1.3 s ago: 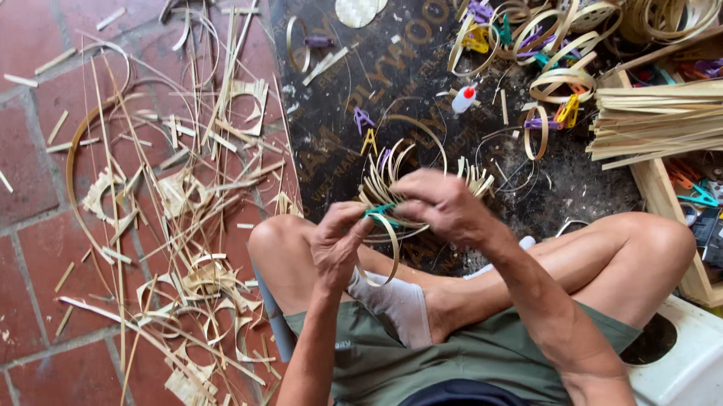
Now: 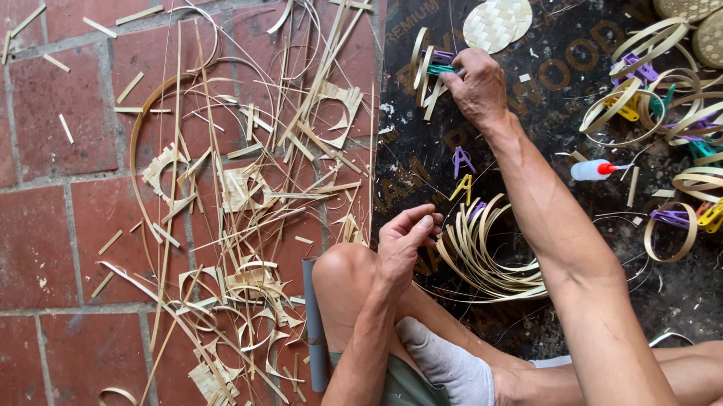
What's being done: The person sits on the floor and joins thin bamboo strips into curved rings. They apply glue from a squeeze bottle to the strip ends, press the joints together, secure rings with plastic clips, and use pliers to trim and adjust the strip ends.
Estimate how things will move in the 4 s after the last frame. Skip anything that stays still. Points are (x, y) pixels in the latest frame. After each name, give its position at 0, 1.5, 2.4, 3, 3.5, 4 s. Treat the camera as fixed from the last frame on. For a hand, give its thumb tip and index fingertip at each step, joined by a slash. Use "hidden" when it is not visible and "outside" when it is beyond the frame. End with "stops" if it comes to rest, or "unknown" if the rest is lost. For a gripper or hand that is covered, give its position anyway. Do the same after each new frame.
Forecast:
curved bamboo strip: hidden hidden hidden (510, 258) (713, 333) (476, 371)
bamboo ring with purple clip: (671, 230) (668, 225) (666, 188) stops
left hand: (428, 220)/(433, 206) (416, 227)/(418, 232) (424, 230)/(425, 235) (438, 248)/(442, 242) (448, 260)/(460, 243) (387, 331)/(417, 323)
right hand: (443, 71)/(453, 67) (629, 233)/(650, 225) (581, 244)/(576, 237) (529, 293)/(529, 280) (682, 385)/(669, 369) (567, 341)/(552, 341)

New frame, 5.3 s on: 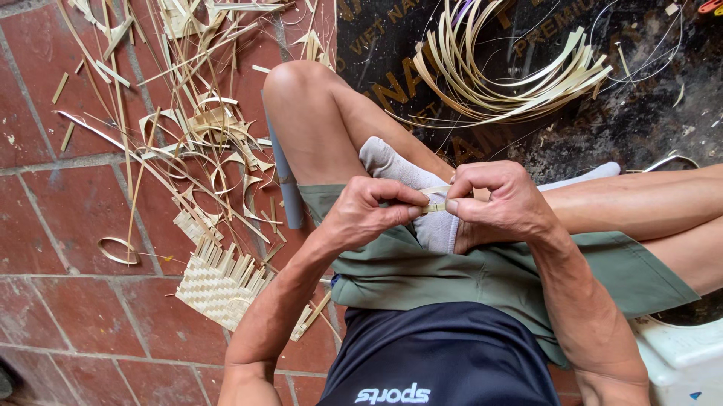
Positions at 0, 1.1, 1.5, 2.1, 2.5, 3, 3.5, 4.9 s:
glue bottle with red cap: outside outside outside outside outside outside outside (574, 166)
curved bamboo strip: (436, 203) (444, 189) (431, 186) (417, 192) (415, 197) (410, 192) (414, 164) (471, 127)
left hand: (415, 209)/(427, 201) (425, 214)/(430, 205) (421, 222)/(419, 213) (418, 235)/(418, 212) (416, 228)/(418, 208) (414, 218)/(414, 197) (419, 192)/(418, 171) (479, 172)/(484, 138)
right hand: (452, 206)/(454, 206) (450, 210)/(463, 200) (434, 212)/(448, 204) (423, 221)/(435, 214) (431, 205)/(434, 183) outside outside (584, 180)/(574, 139)

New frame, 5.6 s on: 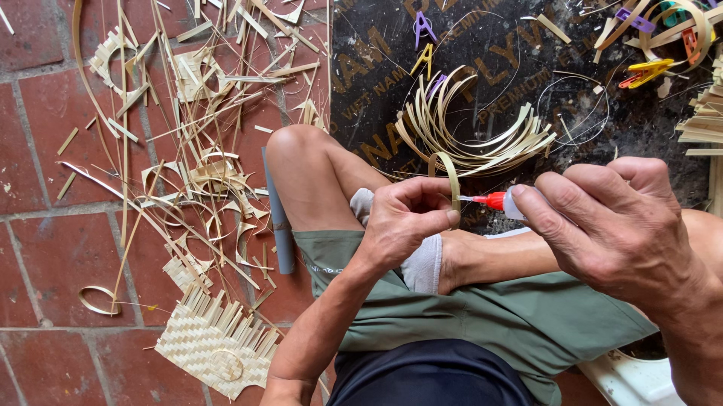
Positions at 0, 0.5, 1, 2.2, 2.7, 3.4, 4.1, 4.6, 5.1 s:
glue bottle with red cap: (520, 203) (527, 123) (532, 27) stops
curved bamboo strip: (446, 179) (431, 160) (396, 151) (429, 171) (431, 181) (459, 272) (454, 234) (444, 227) (428, 177)
purple plastic clip: (423, 28) (423, 28) (423, 28) (457, 194) (456, 197) (457, 212) (438, 181) (428, 173) (412, 159)
left hand: (455, 214)/(457, 188) (438, 192)/(438, 168) (405, 183)/(405, 163) (439, 209)/(444, 182) (439, 214)/(438, 189) (460, 245)/(467, 224) (439, 209)/(443, 182) (435, 195)/(432, 175) (421, 173)/(415, 159)
right hand: (534, 214)/(523, 186) (520, 147)/(531, 113) (520, 45)/(546, 25) (481, 200)/(463, 183) (482, 195)/(466, 186) (452, 185)/(445, 213) (468, 203)/(478, 215) (452, 198)/(459, 201) (430, 175)/(440, 177)

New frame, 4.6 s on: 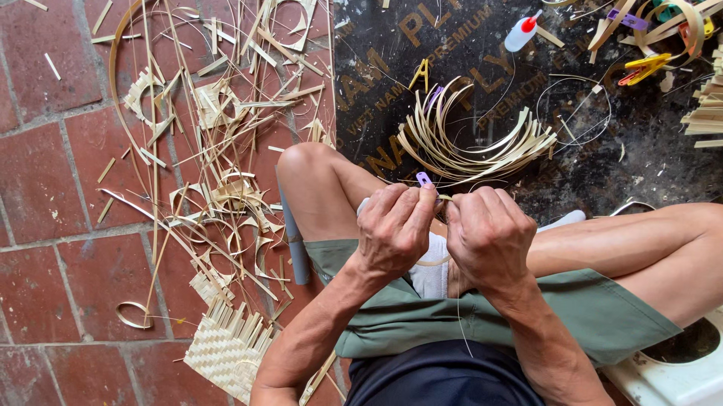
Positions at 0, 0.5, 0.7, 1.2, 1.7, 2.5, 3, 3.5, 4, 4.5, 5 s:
curved bamboo strip: (441, 231) (425, 184) (424, 190) (393, 69) outside outside outside outside outside outside hidden
purple plastic clip: (424, 180) (410, 169) (404, 167) (413, 41) outside outside outside outside outside outside hidden
curved bamboo strip: hidden hidden hidden hidden hidden hidden hidden hidden hidden (448, 136) (428, 233)
left hand: (434, 201)/(429, 183) (421, 181)/(415, 169) (399, 169)/(393, 155) (378, 113)/(369, 95) (398, 128)/(396, 113) (462, 395)/(489, 368) (440, 219)/(438, 216) (432, 208)/(431, 204) (421, 204)/(423, 201) (399, 164)/(411, 157) (360, 200)/(367, 187)
right hand: (452, 204)/(458, 206) (431, 183)/(441, 185) (456, 174)/(463, 133) (422, 60)/(425, 41) outside (605, 107)/(603, 101) outside (571, 177)/(574, 184) (490, 142)/(491, 149) (487, 159)/(480, 157) (465, 229)/(470, 222)

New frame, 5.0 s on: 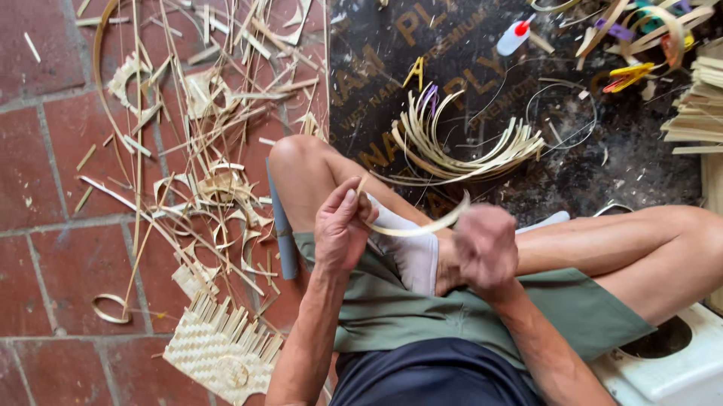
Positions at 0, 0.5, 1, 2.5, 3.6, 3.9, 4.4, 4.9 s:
curved bamboo strip: (418, 229) (409, 238) (413, 241) (413, 241) (402, 240) (402, 241) (387, 233) (390, 235)
left hand: (351, 195)/(358, 182) (383, 236)/(389, 229) (397, 247)/(406, 238) (403, 269)/(401, 259) (403, 273)/(405, 255) (401, 278)/(401, 258) (396, 260)/(392, 244) (410, 263)/(405, 252)
right hand: (455, 226)/(460, 219) (434, 228)/(431, 228) (423, 240)/(423, 234) (413, 262)/(415, 266) (408, 270)/(415, 272) (403, 273)/(409, 270) (402, 261)/(404, 252) (432, 254)/(427, 247)

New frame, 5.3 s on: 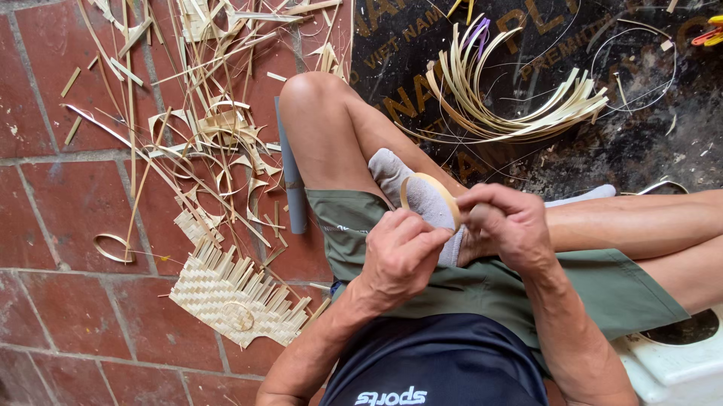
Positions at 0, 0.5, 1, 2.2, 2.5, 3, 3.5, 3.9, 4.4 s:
glue bottle with red cap: hidden hidden outside (488, 191) (481, 189) (479, 190) (475, 184) (568, 64) outside
curved bamboo strip: (430, 202) (438, 195) (420, 197) (419, 172) (422, 170) (422, 168) (421, 171) (419, 169) (402, 156)
left hand: (441, 244)/(447, 234) (437, 236)/(442, 223) (418, 226)/(422, 211) (425, 204)/(426, 182) (427, 204)/(428, 179) (430, 200)/(431, 175) (426, 200)/(428, 177) (421, 199)/(423, 176) (406, 188)/(407, 166)
right hand: (469, 211)/(461, 205) (459, 202)/(451, 214) (611, 70)/(612, 60) (484, 200)/(492, 166) (482, 200)/(480, 168) (505, 194)/(479, 172) (498, 195)/(483, 166) (557, 78)/(582, 56) (603, 3)/outside

